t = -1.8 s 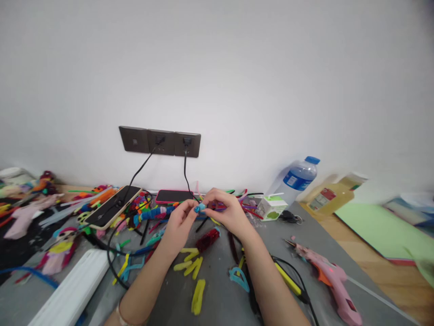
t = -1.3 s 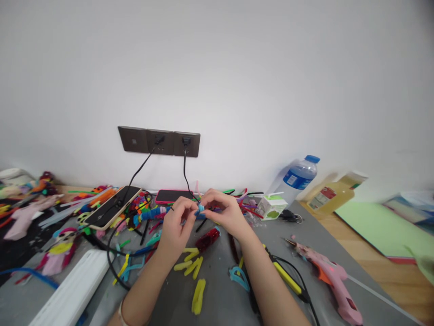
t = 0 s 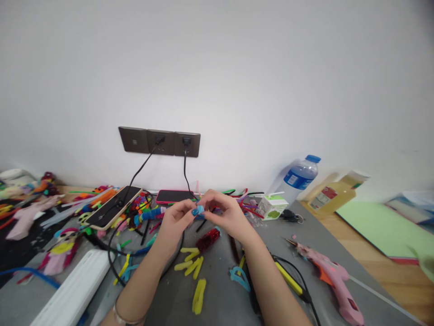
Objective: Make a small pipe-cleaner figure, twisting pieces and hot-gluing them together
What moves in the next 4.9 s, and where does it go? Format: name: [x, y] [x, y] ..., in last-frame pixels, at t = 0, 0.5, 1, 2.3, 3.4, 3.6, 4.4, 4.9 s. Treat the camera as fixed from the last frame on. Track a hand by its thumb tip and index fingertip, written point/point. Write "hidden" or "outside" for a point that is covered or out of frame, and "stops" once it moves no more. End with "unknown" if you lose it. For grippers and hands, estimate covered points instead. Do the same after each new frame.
small light-blue pipe-cleaner coil: [199, 210] [198, 213] [198, 211] [200, 211] [225, 194] [225, 194] [221, 198] [221, 198]
red glittery pipe-cleaner body with blue top: [208, 240] [208, 240] [208, 240] [208, 240] [209, 213] [208, 215] [200, 213] [200, 215]
left hand: [199, 209]/[196, 213] [200, 211]/[195, 213] [200, 209]/[194, 215] [201, 211]/[199, 215] [212, 221]/[209, 213] [210, 214]/[206, 207] [210, 216]/[207, 208] [199, 207]/[205, 208]
right hand: [199, 211]/[198, 207] [199, 212]/[195, 211] [200, 211]/[197, 210] [200, 213]/[205, 212] [226, 195]/[226, 194] [226, 195]/[226, 194] [223, 199]/[220, 196] [222, 199]/[219, 197]

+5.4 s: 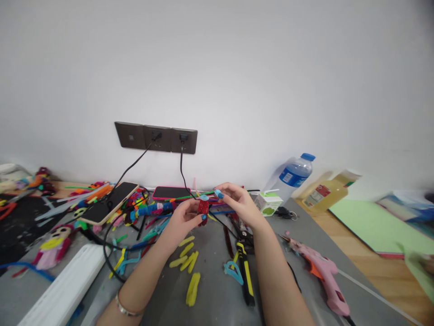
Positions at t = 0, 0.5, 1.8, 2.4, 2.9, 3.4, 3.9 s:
small light-blue pipe-cleaner coil: [218, 194] [219, 197] [217, 200] [216, 202] [214, 199] [213, 200] [216, 195]
right hand: [219, 195]/[216, 193] [221, 198]/[216, 196] [219, 199]/[214, 199] [218, 201]/[211, 200] [219, 195]/[211, 197] [214, 198]/[210, 196] [217, 195]/[214, 192]

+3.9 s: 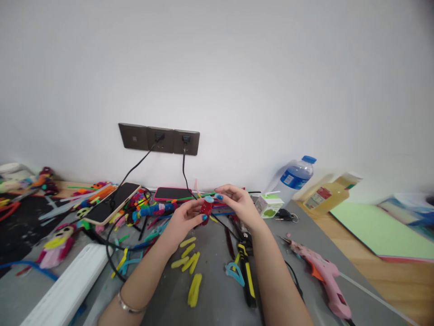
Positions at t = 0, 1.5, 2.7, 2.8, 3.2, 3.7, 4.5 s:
small light-blue pipe-cleaner coil: [218, 197] [207, 200] stops
red glittery pipe-cleaner body with blue top: [206, 210] [196, 203] [198, 205] stops
left hand: [207, 215]/[207, 201] [198, 203]/[201, 200] [199, 205]/[203, 201] stops
right hand: [219, 196]/[216, 193] [208, 200]/[208, 200] stops

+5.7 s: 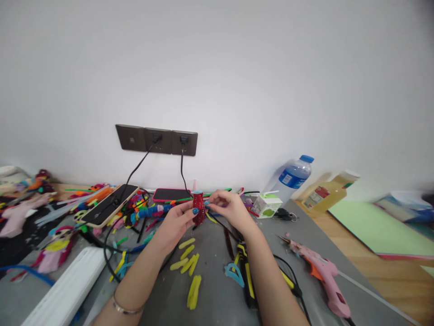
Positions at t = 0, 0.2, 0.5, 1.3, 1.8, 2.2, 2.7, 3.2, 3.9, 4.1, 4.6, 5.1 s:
small light-blue pipe-cleaner coil: [207, 203] [206, 201] [205, 205] [206, 206] [205, 205] [205, 203] [204, 202] [209, 202] [198, 210] [198, 211] [193, 206] [193, 206]
red glittery pipe-cleaner body with blue top: [198, 208] [198, 208] [197, 209] [199, 209] [199, 209] [197, 206] [196, 204] [188, 206] [186, 209] [187, 209] [180, 206] [180, 206]
left hand: [200, 209]/[204, 202] [199, 208]/[203, 202] [200, 208]/[203, 203] [201, 210]/[204, 202] [202, 210]/[204, 202] [200, 207]/[202, 202] [197, 205]/[199, 200] [199, 209]/[196, 206] [196, 209]/[196, 207] [195, 211]/[196, 207] [190, 207]/[190, 205] [193, 208]/[192, 204]
right hand: [207, 205]/[209, 205] [206, 205]/[207, 201] [208, 206]/[206, 205] [208, 208]/[207, 208] [207, 207]/[206, 208] [206, 205]/[204, 204] [205, 202]/[204, 202] [210, 202]/[208, 200] [200, 209]/[199, 207] [199, 210]/[197, 211] [208, 203]/[205, 207] [211, 206]/[215, 205]

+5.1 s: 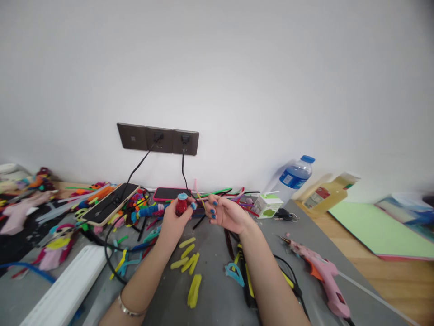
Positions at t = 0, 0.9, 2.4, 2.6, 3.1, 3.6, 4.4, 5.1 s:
small light-blue pipe-cleaner coil: [194, 206] [196, 207] [201, 210] [200, 209] [197, 207] [206, 203] [204, 208] [205, 211]
red glittery pipe-cleaner body with blue top: [181, 205] [183, 206] [186, 207] [185, 207] [183, 205] [185, 205] [187, 208] [188, 212]
left hand: [193, 207]/[193, 203] [196, 208]/[195, 205] [198, 210]/[197, 206] [198, 209]/[196, 206] [198, 206]/[193, 204] [199, 205]/[195, 203] [203, 210]/[200, 210] [201, 213]/[201, 213]
right hand: [212, 205]/[216, 204] [219, 196]/[225, 204] [222, 197]/[215, 204] [214, 201]/[208, 202] [197, 210]/[195, 205] [205, 205]/[204, 199] [204, 211]/[204, 205] [204, 209]/[204, 211]

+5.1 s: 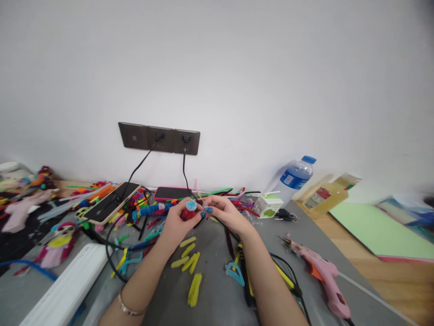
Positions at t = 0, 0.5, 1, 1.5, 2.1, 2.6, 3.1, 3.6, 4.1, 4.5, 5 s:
small light-blue pipe-cleaner coil: [205, 210] [207, 211] [207, 211] [210, 216] [211, 205] [208, 208] [212, 197] [213, 196] [210, 198] [208, 199] [211, 201]
red glittery pipe-cleaner body with blue top: [189, 211] [193, 218] [194, 219] [192, 218] [192, 209] [200, 214] [205, 208] [200, 207] [203, 208] stops
left hand: [202, 213]/[202, 212] [201, 218]/[205, 218] [201, 214]/[203, 217] [204, 215]/[204, 216] [201, 212]/[197, 203] [202, 220]/[206, 213] [205, 220]/[206, 202] [201, 208]/[203, 201] [203, 217]/[208, 204] stops
right hand: [205, 208]/[205, 210] [205, 209]/[209, 218] [205, 209]/[205, 214] [210, 217]/[208, 214] [210, 207]/[209, 202] [209, 210]/[207, 205] [213, 200]/[211, 195] [213, 198]/[213, 193] [212, 199]/[209, 195] [211, 199]/[209, 197] [212, 200]/[211, 199]

